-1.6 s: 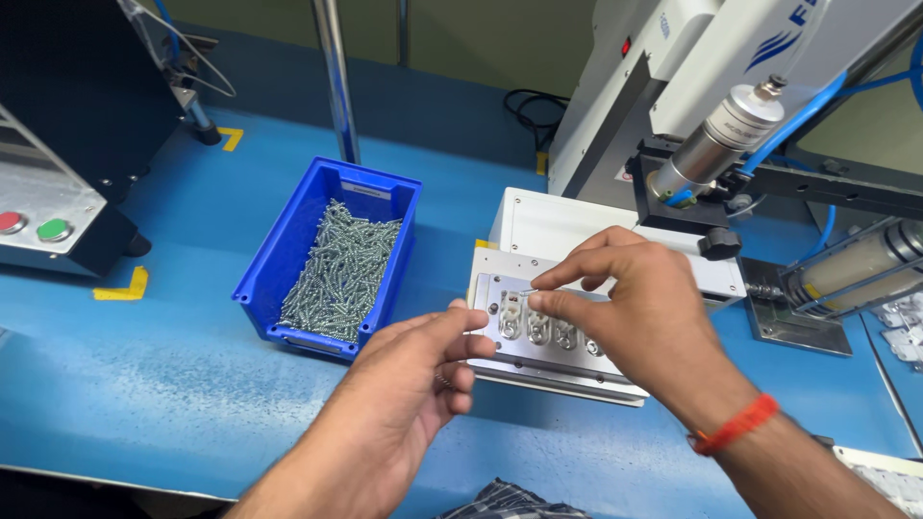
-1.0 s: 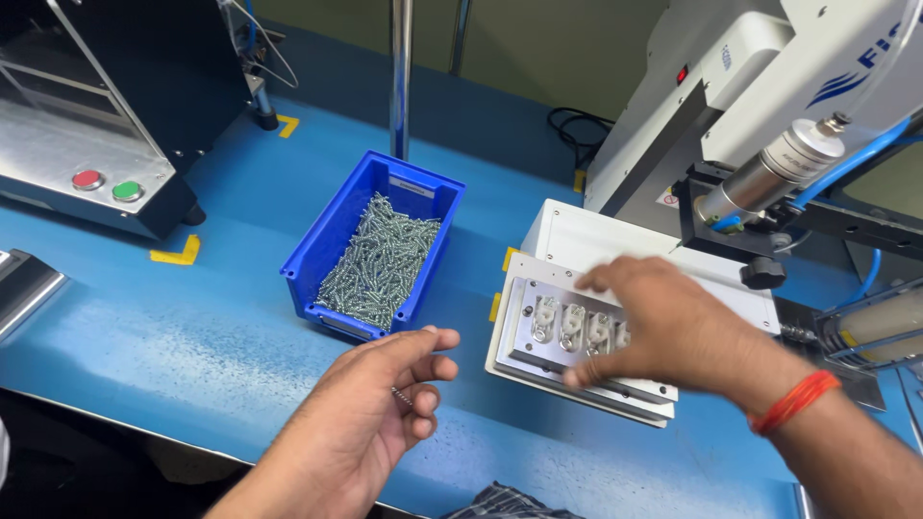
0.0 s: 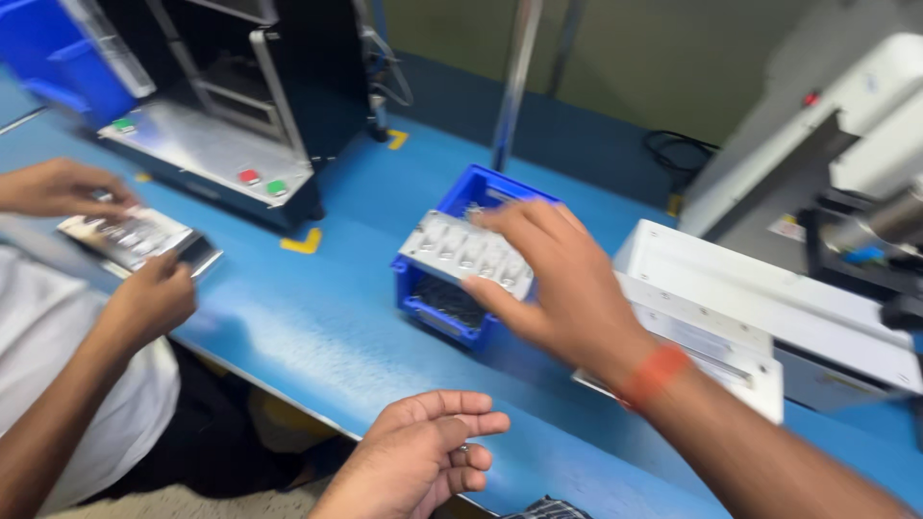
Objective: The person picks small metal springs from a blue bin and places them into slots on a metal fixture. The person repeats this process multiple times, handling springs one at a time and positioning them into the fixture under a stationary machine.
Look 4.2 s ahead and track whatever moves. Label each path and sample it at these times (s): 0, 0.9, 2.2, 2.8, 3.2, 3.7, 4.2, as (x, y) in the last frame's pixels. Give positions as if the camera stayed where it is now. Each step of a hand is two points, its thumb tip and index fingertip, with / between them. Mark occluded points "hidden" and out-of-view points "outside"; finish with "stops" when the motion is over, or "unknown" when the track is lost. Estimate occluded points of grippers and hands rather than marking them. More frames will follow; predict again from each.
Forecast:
metal fixture plate with five slots: (469, 254) (469, 254) (469, 254) (469, 254) (472, 240) (493, 204) (493, 204)
metal fixture plate with five slots: hidden outside (709, 361) stops
left hand: (474, 417)/(485, 406) (568, 452)/(623, 360) outside/(610, 398) (487, 398)/(495, 380) (452, 262)/(460, 264) (469, 302)/(468, 267) (454, 300)/(463, 272)
right hand: (491, 308)/(501, 245) outside outside/(908, 212) outside/(805, 509) outside stops

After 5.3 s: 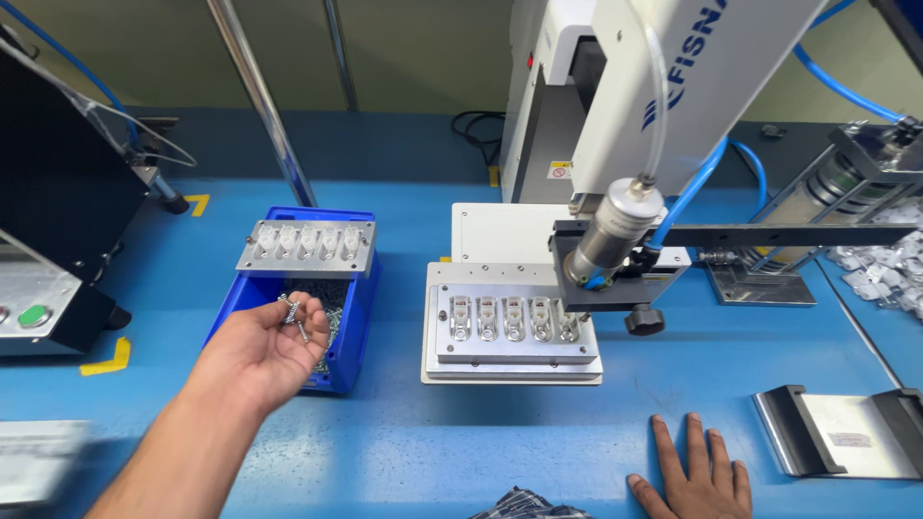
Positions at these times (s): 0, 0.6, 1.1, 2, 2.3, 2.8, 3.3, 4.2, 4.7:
metal fixture plate with five slots: (36, 458) (36, 458) (299, 457) (870, 326) (870, 326) hidden hidden hidden hidden
bunch of small metal springs: (294, 314) (303, 489) (298, 494) (584, 363) (633, 379) (585, 330) (601, 348) (602, 388) (616, 342)
left hand: (288, 298)/(303, 296) (292, 490)/(314, 492) (296, 468)/(323, 462) (607, 375)/(602, 391) (669, 381)/(651, 389) (618, 335)/(616, 346) (627, 354)/(641, 368) (607, 345)/(623, 365) (633, 358)/(659, 370)
right hand: (635, 477)/(658, 426) (356, 508)/(312, 441) (427, 475)/(414, 425) (665, 389)/(665, 379) (654, 356)/(667, 365) (716, 309)/(702, 290) (681, 305)/(668, 290) (674, 299)/(668, 287) (699, 308)/(702, 300)

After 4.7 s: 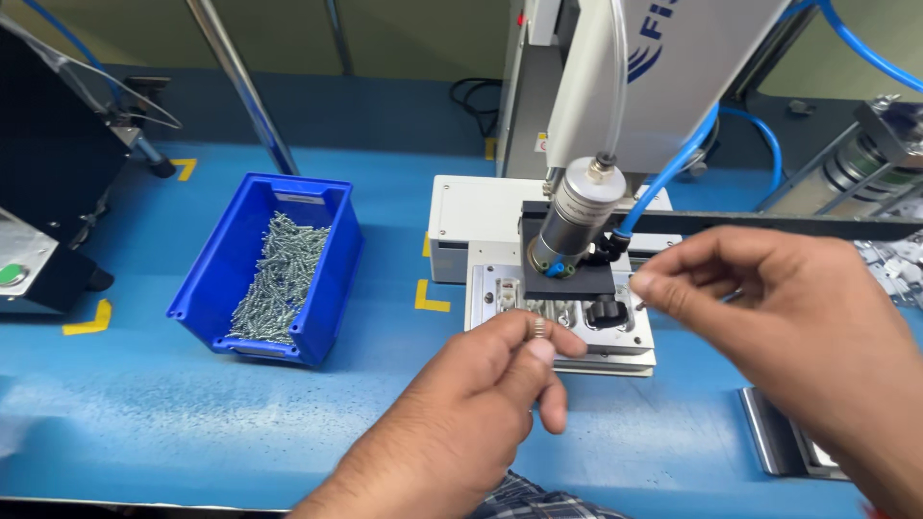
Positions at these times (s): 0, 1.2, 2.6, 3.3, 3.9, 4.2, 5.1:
bunch of small metal springs: (539, 330) (470, 306) (341, 319) (328, 302) hidden hidden hidden
left hand: (552, 349)/(584, 362) (469, 307)/(488, 322) (321, 319)/(364, 334) (317, 287)/(354, 322) (359, 255)/(402, 310) (309, 290)/(352, 322) (287, 327)/(325, 349)
right hand: (643, 298)/(653, 289) (633, 291)/(627, 282) (467, 280)/(478, 269) (440, 297)/(451, 280) (411, 278)/(413, 264) (418, 281)/(422, 266) (433, 315)/(454, 249)

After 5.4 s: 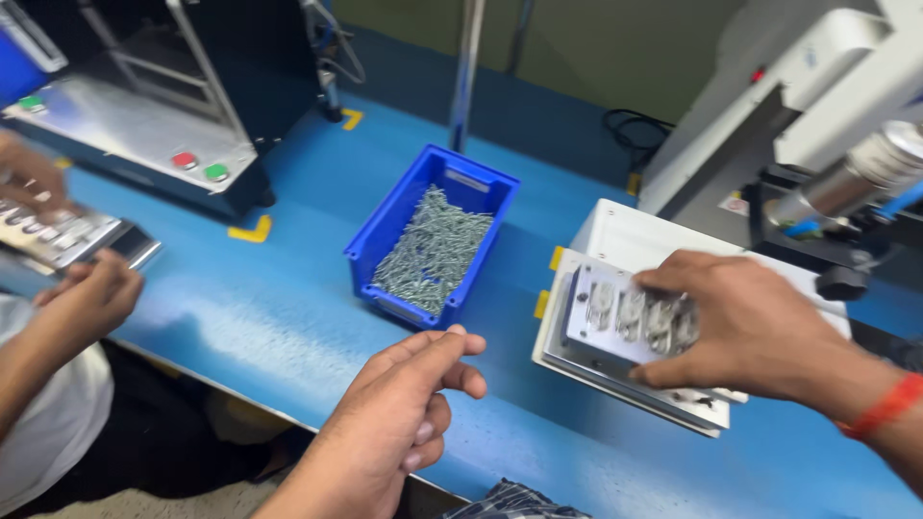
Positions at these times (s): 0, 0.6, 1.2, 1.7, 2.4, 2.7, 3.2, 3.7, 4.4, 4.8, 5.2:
metal fixture plate with five slots: (652, 324) (440, 240) (432, 245) stops
metal fixture plate with five slots: outside outside outside (890, 484) (688, 359) (676, 351) (656, 347) (666, 344) (646, 346) stops
left hand: (451, 335)/(471, 357) (395, 382)/(416, 390) (559, 371)/(562, 389) (621, 429)/(581, 378) (617, 485)/(624, 356) (615, 494)/(622, 364) (610, 489)/(610, 362) (619, 484)/(620, 354) (613, 483)/(577, 377) (534, 464)/(506, 415) (534, 441)/(518, 414)
right hand: (625, 372)/(633, 274) (424, 274)/(455, 228) outside outside/(854, 433) (676, 413)/(677, 307) (671, 409)/(667, 301) (657, 406)/(656, 305) (671, 405)/(672, 301) (828, 267)/(825, 243) (815, 240)/(818, 222) (758, 468)/(764, 441)

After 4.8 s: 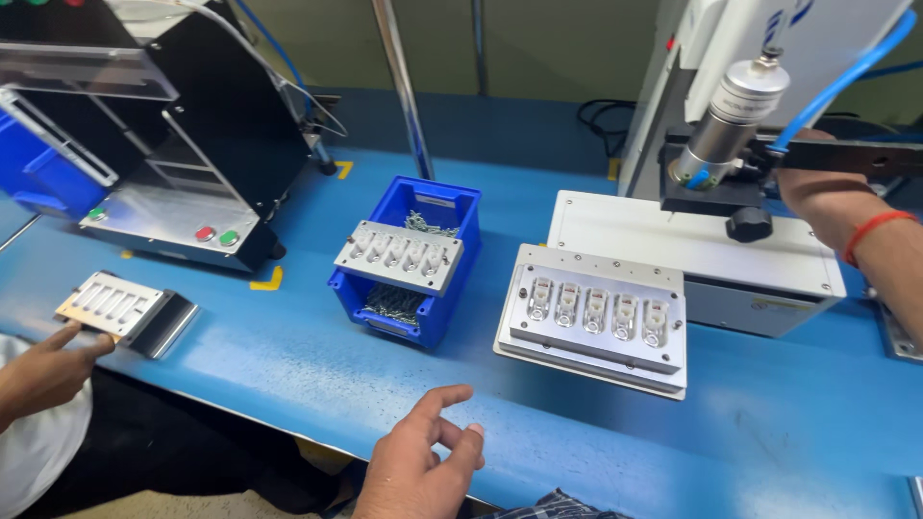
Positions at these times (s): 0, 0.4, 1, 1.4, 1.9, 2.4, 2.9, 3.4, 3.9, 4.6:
metal fixture plate with five slots: (111, 306) (111, 306) (111, 306) (337, 392) (841, 381) outside outside outside outside hidden
left hand: (483, 435)/(466, 396) (478, 413)/(473, 393) (418, 417)/(432, 408) (412, 413)/(422, 402) (479, 398)/(485, 396) (517, 418)/(520, 410) (391, 294)/(392, 280) (399, 310)/(409, 278) (388, 242)/(390, 245) (393, 238)/(413, 245)
right hand: (786, 183)/(787, 165) (746, 425)/(753, 397) (465, 456)/(447, 432) (460, 459)/(464, 438) (839, 420)/(846, 397) (812, 170)/(804, 146) (775, 337)/(769, 315) outside/(706, 503) stops

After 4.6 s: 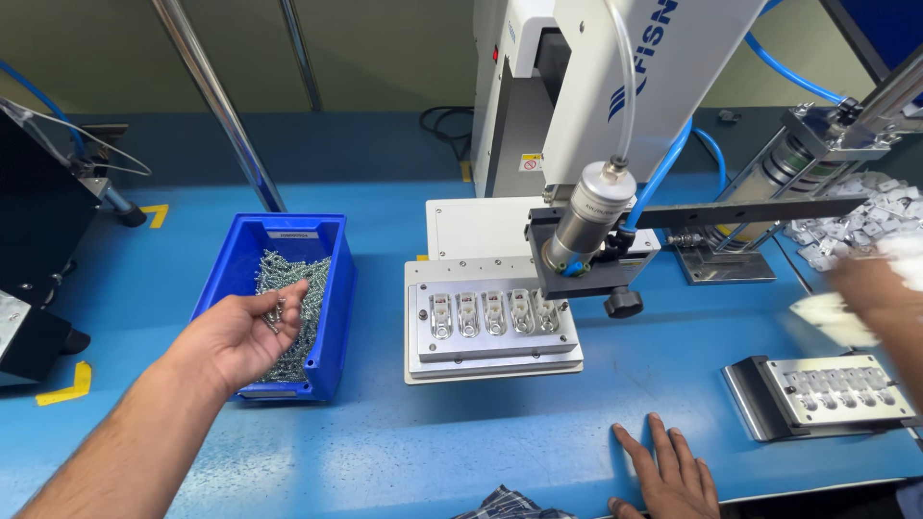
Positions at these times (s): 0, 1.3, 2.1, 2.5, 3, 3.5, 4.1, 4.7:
bunch of small metal springs: (274, 313) (534, 415) (562, 362) (570, 364) (565, 387) (570, 387) (585, 415) (540, 394)
small metal spring: hidden hidden (675, 290) (680, 264) (626, 274) hidden hidden hidden
left hand: (276, 288)/(301, 289) (574, 427)/(590, 391) (560, 324)/(574, 316) (570, 314)/(580, 313) (584, 352)/(586, 341) (596, 343)/(596, 343) (628, 346)/(621, 347) (552, 359)/(551, 358)
right hand: (612, 503)/(621, 432) (564, 411)/(552, 387) (708, 308)/(701, 293) (709, 279)/(700, 265) (633, 280)/(631, 269) (630, 281)/(625, 266) (664, 335)/(641, 321) (630, 279)/(632, 266)

